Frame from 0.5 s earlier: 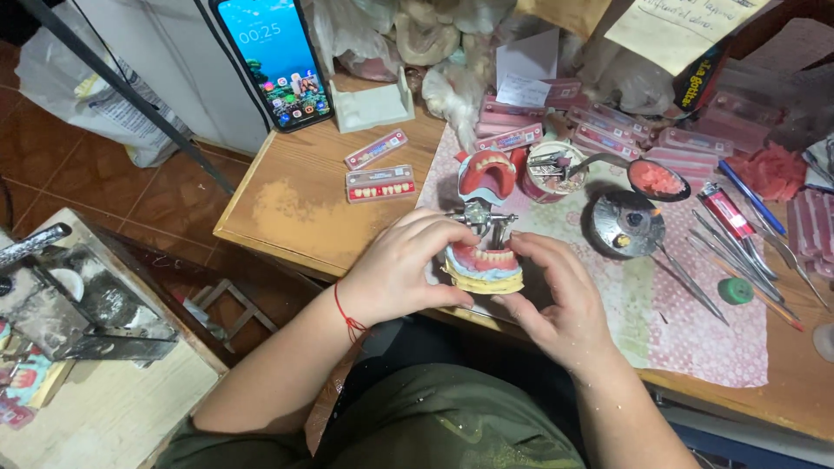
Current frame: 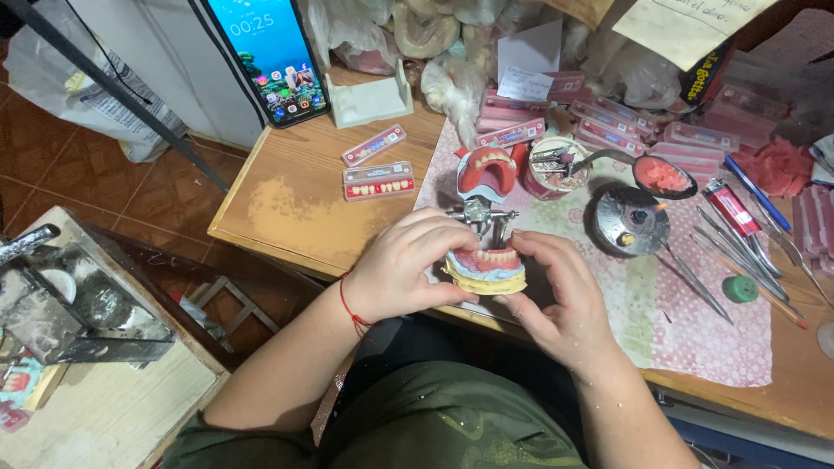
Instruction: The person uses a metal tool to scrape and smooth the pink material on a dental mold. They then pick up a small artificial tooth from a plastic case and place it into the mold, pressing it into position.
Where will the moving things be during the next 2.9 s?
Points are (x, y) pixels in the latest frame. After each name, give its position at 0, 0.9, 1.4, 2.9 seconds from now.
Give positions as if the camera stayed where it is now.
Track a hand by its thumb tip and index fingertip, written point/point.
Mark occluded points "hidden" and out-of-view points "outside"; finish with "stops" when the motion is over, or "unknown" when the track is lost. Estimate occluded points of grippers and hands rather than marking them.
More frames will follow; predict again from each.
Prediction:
dental mold on metal articulator: (486, 224) (487, 225) (481, 225) (574, 298)
metal wax carving tool: (700, 287) (700, 287) (691, 281) (723, 254)
left hand: (482, 296)/(477, 246) (472, 306)/(445, 230) (484, 194)/(483, 164) (624, 275)/(617, 241)
right hand: (497, 290)/(518, 243) (509, 296)/(536, 242) (684, 296)/(701, 296) (718, 255)/(690, 237)

